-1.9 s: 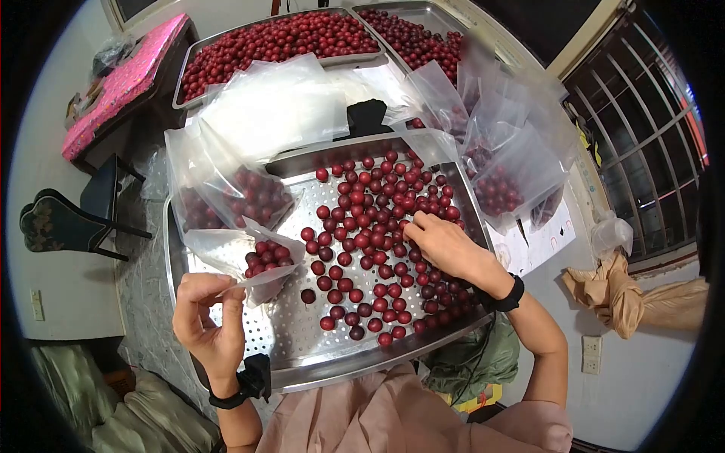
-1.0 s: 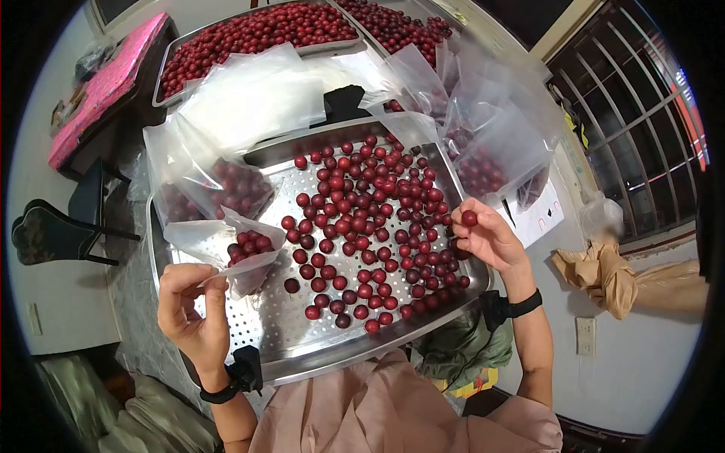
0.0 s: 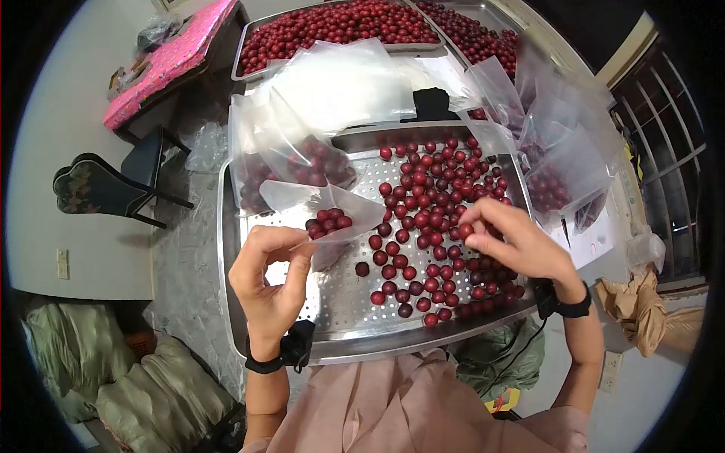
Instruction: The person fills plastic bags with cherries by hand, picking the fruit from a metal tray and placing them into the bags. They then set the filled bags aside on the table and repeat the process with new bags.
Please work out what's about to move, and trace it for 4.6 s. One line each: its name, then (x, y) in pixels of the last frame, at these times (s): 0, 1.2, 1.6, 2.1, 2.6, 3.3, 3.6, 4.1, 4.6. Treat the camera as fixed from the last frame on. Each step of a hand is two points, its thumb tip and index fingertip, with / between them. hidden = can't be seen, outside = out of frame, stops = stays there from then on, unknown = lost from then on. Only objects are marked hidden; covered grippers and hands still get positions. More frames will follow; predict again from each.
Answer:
clear plastic bag partly filled with cherries: (327, 224) (315, 256) (313, 257) (318, 253) (316, 228) stops
small handful of red cherries: hidden hidden hidden hidden hidden hidden (501, 226) (530, 227) hidden
left hand: (305, 245)/(295, 237) (296, 259)/(286, 251) (294, 260)/(281, 252) (286, 259)/(279, 250) (288, 253)/(275, 246) (291, 255)/(279, 249) (287, 254)/(278, 245) (286, 255)/(275, 249) (291, 257)/(280, 251)
right hand: (470, 242)/(469, 226) (310, 228)/(307, 222) (316, 229)/(310, 223) (313, 233)/(317, 227) (465, 212)/(449, 203) (494, 241)/(486, 227) (505, 235)/(504, 223) (538, 227)/(529, 220) (511, 236)/(512, 221)

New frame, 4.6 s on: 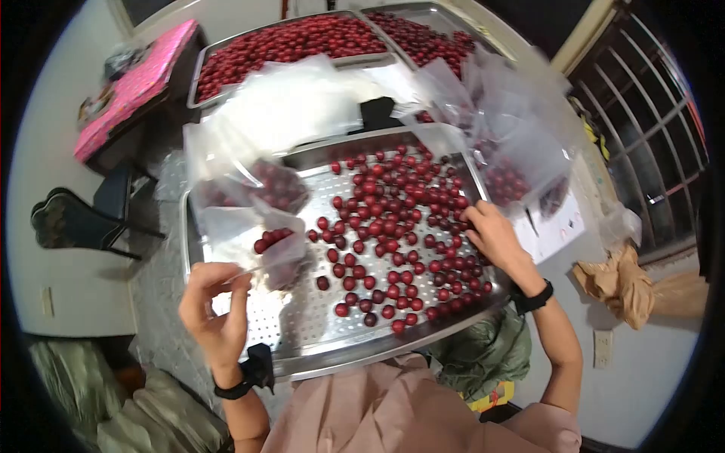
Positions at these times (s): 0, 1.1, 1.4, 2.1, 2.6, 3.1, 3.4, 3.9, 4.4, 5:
clear plastic bag partly filled with cherries: (266, 247) (250, 263) (255, 276) (259, 279) (263, 280) (268, 287) (264, 285) (262, 284) (271, 280) (270, 253)
right hand: (471, 233)/(469, 219) (257, 235)/(248, 225) (251, 245)/(248, 236) (265, 253)/(267, 244) (262, 258)/(270, 247) (269, 260)/(277, 252) (282, 253)/(276, 250) (278, 258)/(275, 254) (286, 254)/(286, 255) (468, 224)/(461, 213)

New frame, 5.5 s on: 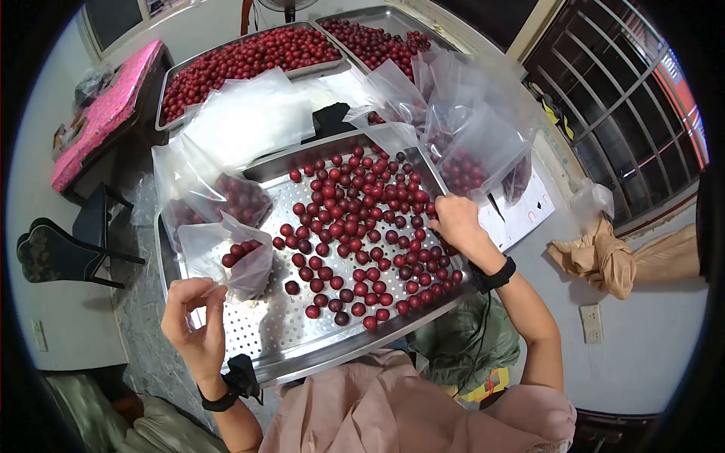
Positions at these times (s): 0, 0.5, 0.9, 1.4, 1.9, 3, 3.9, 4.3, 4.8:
clear plastic bag partly filled with cherries: (234, 256) (236, 256) (238, 256) (229, 258) (234, 258) (208, 237) (219, 286) (201, 252) (197, 261)
small handful of red cherries: (433, 211) (447, 213) (427, 214) (388, 216) (316, 221) hidden hidden hidden hidden
left hand: (219, 290)/(207, 283) (218, 290)/(207, 284) (223, 293)/(210, 289) (222, 290)/(210, 285) (234, 302)/(227, 295) (230, 301)/(220, 292) (227, 311)/(216, 304) (217, 306)/(209, 297) (212, 306)/(203, 301)
right hand: (433, 223)/(442, 213) (449, 220)/(446, 207) (446, 224)/(446, 216) (439, 233)/(447, 219) (331, 245)/(306, 203) (247, 286)/(246, 278) (248, 271)/(244, 264) (236, 294)/(240, 284) (219, 279)/(208, 266)

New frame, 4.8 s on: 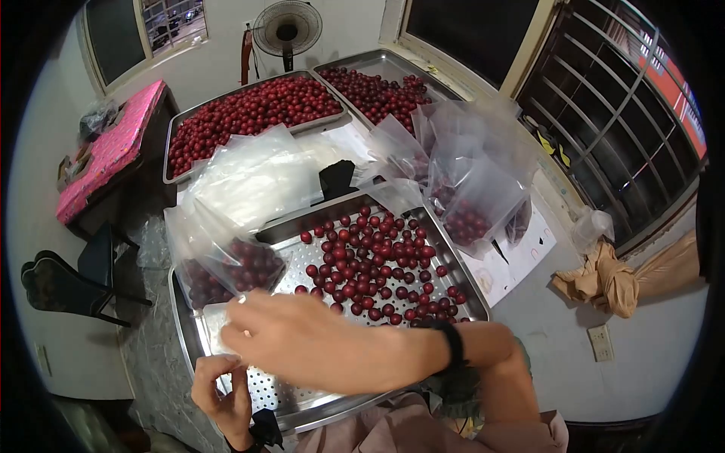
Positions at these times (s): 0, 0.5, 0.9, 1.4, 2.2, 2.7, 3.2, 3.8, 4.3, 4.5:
clear plastic bag partly filled with cherries: (222, 328) (259, 330) (261, 330) (260, 330) (260, 329) (259, 328) (261, 330) (253, 330) (250, 343) (254, 359)
small handful of red cherries: hidden hidden (429, 251) (443, 282) (412, 262) (424, 259) (400, 260) (351, 281) hidden hidden
right hand: (253, 355)/(243, 345) (433, 254)/(427, 243) (432, 259)/(428, 243) (446, 291)/(444, 275) (415, 269)/(416, 255) (425, 267)/(421, 256) (393, 268)/(404, 251) (357, 293)/(345, 273) (251, 336)/(242, 326) (244, 349)/(239, 340)

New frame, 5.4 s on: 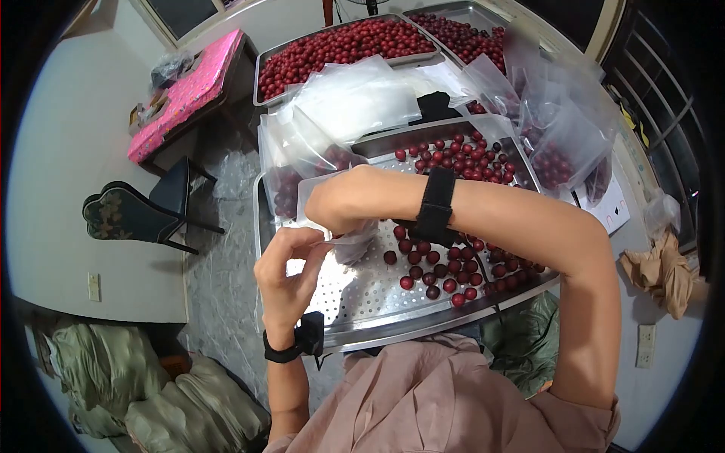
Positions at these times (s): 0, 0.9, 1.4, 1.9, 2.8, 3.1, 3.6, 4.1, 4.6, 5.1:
clear plastic bag partly filled with cherries: (348, 239) (344, 225) (345, 217) stops
small handful of red cherries: hidden hidden hidden (444, 224) (459, 211) (492, 208) (485, 228) (488, 214) (490, 198) (492, 184)
right hand: (346, 222)/(339, 221) (352, 204)/(342, 201) (450, 211)/(441, 196) (449, 220)/(447, 212) (464, 218)/(457, 203) (497, 218)/(493, 199) (491, 232)/(486, 222) (481, 200)/(469, 194) (477, 201)/(467, 197) (495, 192)/(493, 182)

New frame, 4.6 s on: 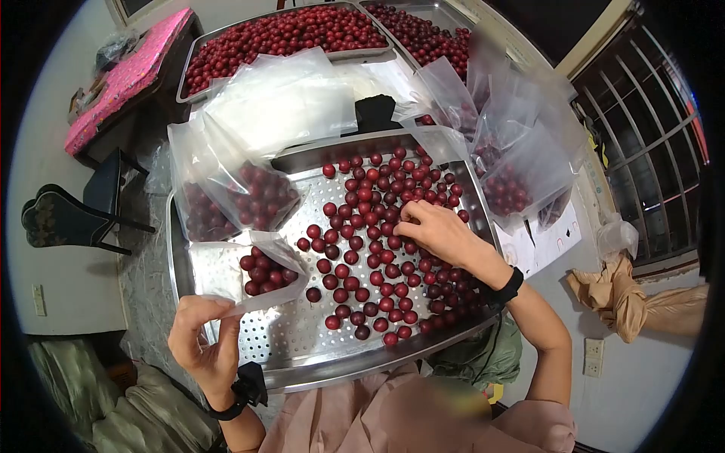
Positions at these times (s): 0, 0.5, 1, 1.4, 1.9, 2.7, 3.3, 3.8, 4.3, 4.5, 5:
clear plastic bag partly filled with cherries: (257, 272) (258, 273) (261, 273) (260, 274) (259, 281) (235, 294) (243, 311) (245, 307) (243, 305) (239, 301) (237, 278)
small handful of red cherries: (432, 235) (436, 220) (441, 236) (416, 223) (404, 227) hidden hidden hidden hidden hidden hidden
left hand: (234, 309)/(221, 308) (235, 310)/(226, 309) (234, 311)/(222, 310) (234, 312)/(225, 312) (245, 322)/(235, 318) (227, 311)/(213, 303) (223, 316)/(208, 306) (221, 309)/(208, 302) (215, 303)/(199, 295) stops
right hand: (416, 234)/(405, 230) (439, 229)/(438, 216) (445, 240)/(439, 234) (422, 232)/(421, 220) (407, 237)/(408, 219) (247, 287)/(222, 274) (240, 275)/(241, 267) (242, 275)/(236, 265) (236, 262)/(227, 255) (229, 266)/(221, 258) (405, 246)/(398, 235)

